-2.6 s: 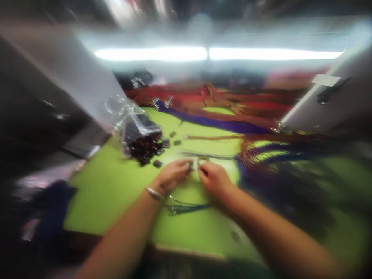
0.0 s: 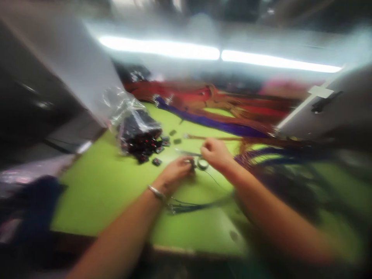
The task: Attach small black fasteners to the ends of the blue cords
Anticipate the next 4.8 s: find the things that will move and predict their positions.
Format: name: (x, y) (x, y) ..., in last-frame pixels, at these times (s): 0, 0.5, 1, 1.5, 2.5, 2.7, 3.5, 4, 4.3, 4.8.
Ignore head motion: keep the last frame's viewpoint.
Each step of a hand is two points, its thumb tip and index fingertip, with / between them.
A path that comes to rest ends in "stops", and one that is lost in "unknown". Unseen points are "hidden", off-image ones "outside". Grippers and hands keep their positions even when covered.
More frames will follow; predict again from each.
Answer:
right hand: (203, 148)/(202, 152) (202, 168)/(202, 174) (202, 168)/(206, 173) (204, 166)/(203, 169) (206, 142)/(206, 143) (211, 141)/(211, 140) (213, 143)/(212, 145) (191, 142)/(191, 143) (189, 142)/(190, 143) (204, 159)/(203, 163)

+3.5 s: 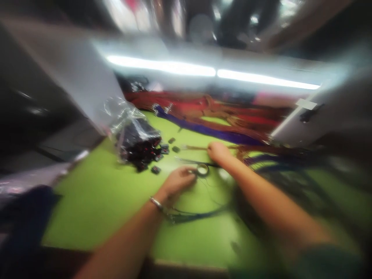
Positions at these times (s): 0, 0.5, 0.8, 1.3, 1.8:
right hand: (211, 151)/(209, 152) (189, 150)/(189, 151) (187, 150)/(188, 150) (202, 167)/(201, 170) (204, 172)/(204, 179)

